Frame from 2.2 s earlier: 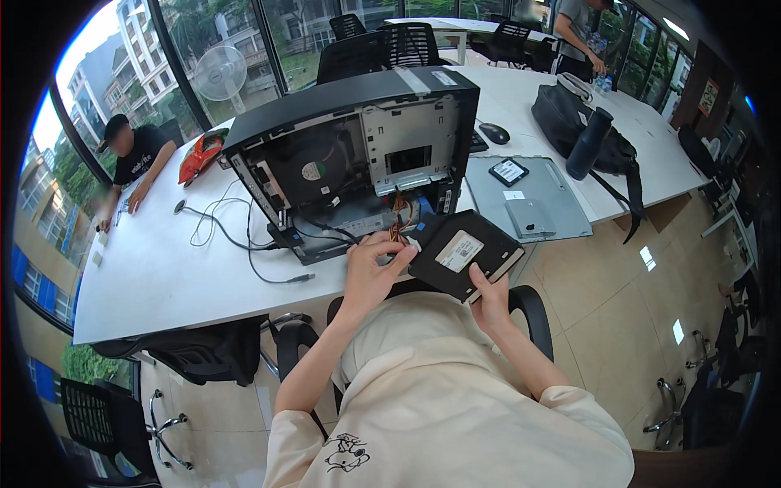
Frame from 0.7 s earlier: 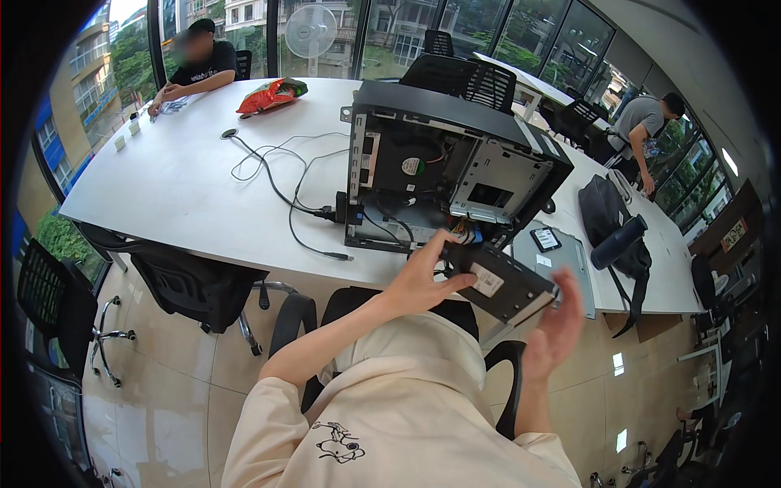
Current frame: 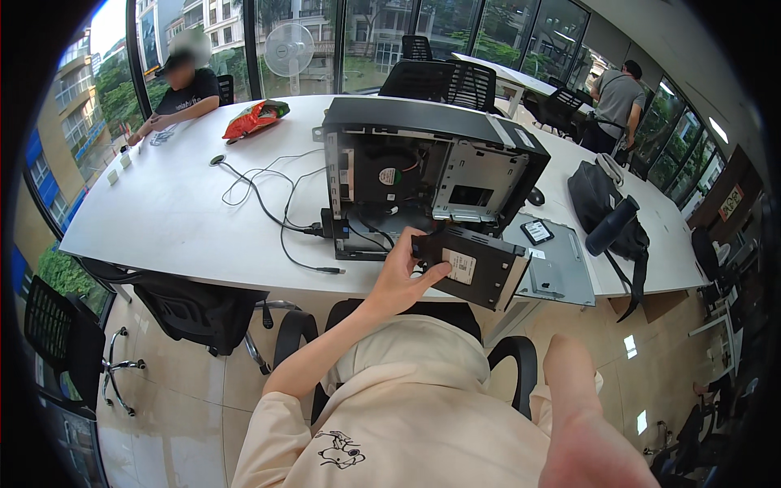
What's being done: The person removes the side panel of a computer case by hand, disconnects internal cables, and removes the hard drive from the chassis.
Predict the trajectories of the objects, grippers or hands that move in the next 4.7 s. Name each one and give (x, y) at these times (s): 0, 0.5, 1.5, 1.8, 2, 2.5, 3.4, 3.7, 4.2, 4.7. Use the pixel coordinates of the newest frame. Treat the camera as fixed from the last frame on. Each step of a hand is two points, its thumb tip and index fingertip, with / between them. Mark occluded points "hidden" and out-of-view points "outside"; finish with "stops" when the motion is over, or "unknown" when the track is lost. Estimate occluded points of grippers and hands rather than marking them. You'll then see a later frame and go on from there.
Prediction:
black optical drive with white label: (473, 267) (470, 261) (480, 187) (479, 185) (478, 186) (471, 184) (481, 183) stops
left hand: (447, 268)/(433, 243) (447, 262)/(432, 235) (461, 196)/(424, 173) (464, 196)/(419, 168) (456, 199)/(419, 167) (441, 202)/(415, 165) (452, 204)/(424, 165) (448, 195)/(421, 167) (424, 194)/(420, 177) (404, 266)/(405, 241)

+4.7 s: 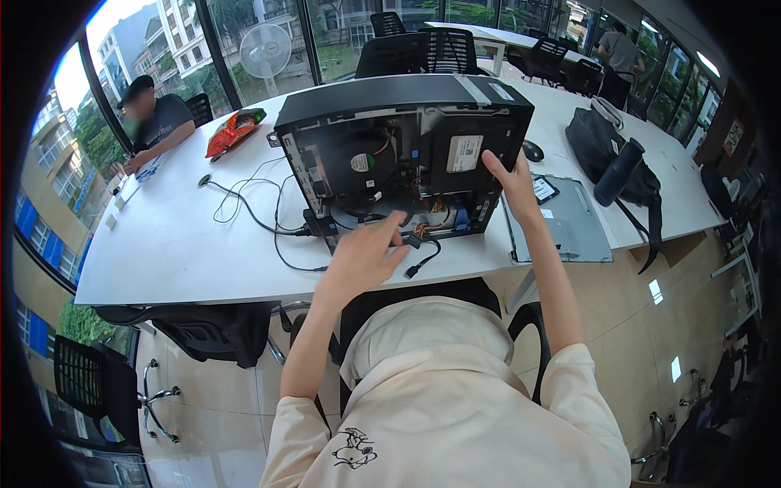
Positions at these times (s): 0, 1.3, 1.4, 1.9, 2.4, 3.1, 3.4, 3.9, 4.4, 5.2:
black Lexar SSD: (543, 189) (543, 189) (543, 189) (543, 189) (543, 189) (548, 180) (544, 210) (489, 230) (490, 234) (482, 241)
SATA power cable with colored wires and black plugs: (421, 240) (424, 239) (424, 240) (426, 241) (430, 249) (443, 245) (442, 240) (446, 244) (434, 248) (430, 244)
left hand: (403, 251)/(399, 224) (426, 266)/(402, 267) (433, 270)/(412, 269) (427, 258)/(413, 263) (426, 260)/(429, 239) (439, 253)/(447, 238) (442, 245)/(447, 241) (442, 242)/(449, 244) (436, 234)/(442, 234) (433, 253)/(427, 233)
right hand: (484, 156)/(490, 136) (532, 435)/(569, 402) (463, 295)/(464, 267) (447, 282)/(440, 270) (522, 200)/(523, 190) (539, 182)/(546, 182) (557, 201)/(549, 193) (494, 236)/(490, 216) (495, 238)/(494, 219) (486, 245)/(486, 225)

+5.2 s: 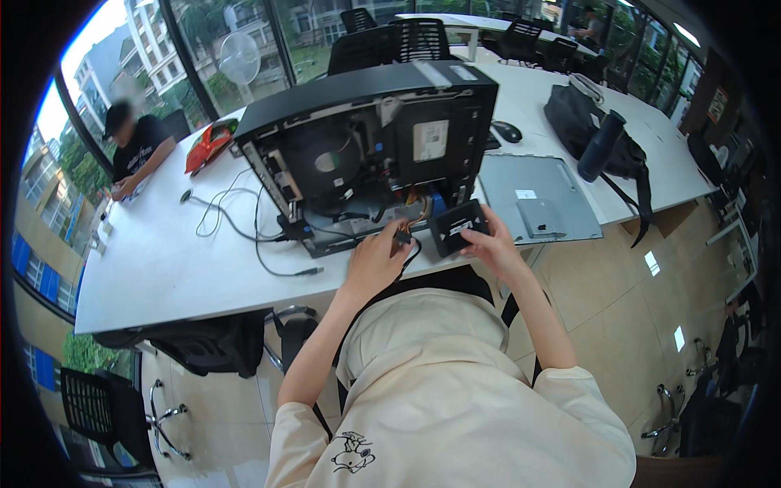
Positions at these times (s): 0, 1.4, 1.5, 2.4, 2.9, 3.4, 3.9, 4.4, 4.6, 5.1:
black Lexar SSD: (459, 228) (465, 228) (465, 229) (460, 240) (464, 238) (476, 232) (471, 245) (463, 256) (460, 253) (480, 238)
SATA power cable with colored wires and black plugs: (405, 238) (416, 228) (415, 228) (405, 240) (416, 231) (433, 247) (418, 230) (412, 238) (412, 235) (410, 244)
left hand: (410, 246)/(402, 226) (415, 229)/(423, 230) (411, 227)/(420, 228) (403, 264)/(399, 238) (431, 254)/(409, 224) (438, 259)/(445, 245) (445, 278)/(445, 268) (444, 284)/(442, 278) (437, 283)/(432, 271) (395, 243)/(399, 225)
right hand: (464, 232)/(462, 211) (469, 231)/(471, 207) (469, 233)/(472, 209) (468, 238)/(467, 220) (475, 235)/(471, 215) (487, 229)/(487, 204) (482, 241)/(478, 212) (472, 254)/(466, 225) (468, 250)/(463, 223) (489, 235)/(490, 206)

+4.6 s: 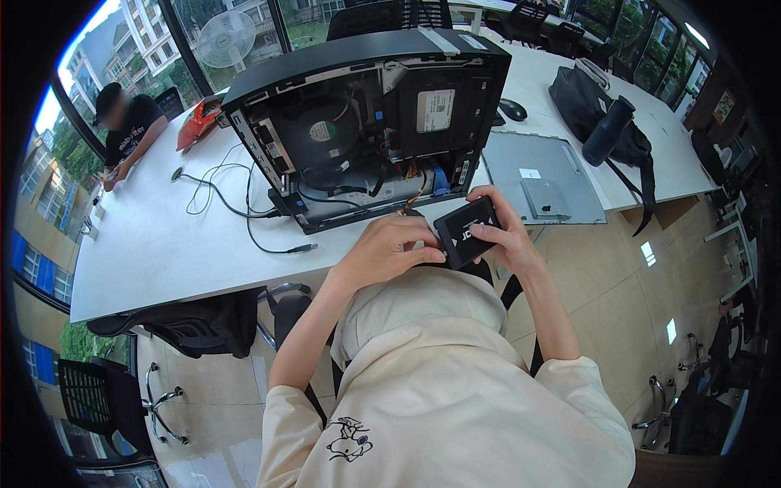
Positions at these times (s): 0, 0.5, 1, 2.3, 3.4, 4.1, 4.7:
black Lexar SSD: (469, 232) (490, 216) (487, 203) (472, 209) (467, 210) (477, 205) (475, 207)
SATA power cable with colored wires and black plugs: (414, 211) (412, 220) (437, 211) (424, 213) (415, 213) (423, 213) (421, 213)
black SATA data cable: (338, 201) (338, 201) (377, 198) (380, 190) stops
left hand: (440, 263)/(434, 249) (396, 218)/(401, 200) (437, 219)/(435, 210) (432, 226)/(427, 214) stops
right hand: (473, 228)/(468, 200) (495, 213)/(496, 184) (489, 204)/(496, 175) (476, 215)/(481, 185) (471, 217)/(477, 187) (481, 201)/(484, 178) (476, 210)/(485, 181)

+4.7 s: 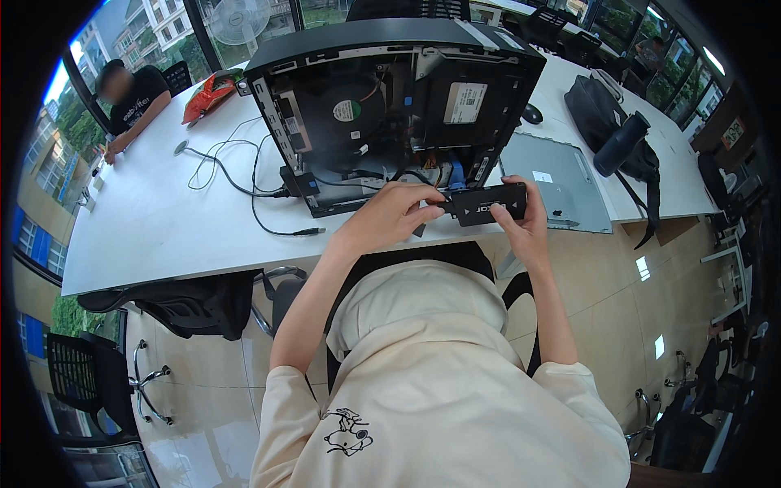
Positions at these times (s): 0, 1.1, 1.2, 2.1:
black Lexar SSD: (489, 204) (475, 208) (477, 204) (439, 148)
SATA power cable with colored wires and black plugs: (436, 205) (425, 204) (425, 198) (407, 167)
black SATA data cable: (400, 176) (398, 176) (398, 174) (362, 176)
left hand: (441, 216)/(440, 203) (429, 212)/(428, 199) (431, 208)/(430, 196) (412, 210)/(407, 181)
right hand: (491, 207)/(502, 179) (476, 214)/(489, 186) (478, 212)/(494, 179) (432, 176)/(442, 160)

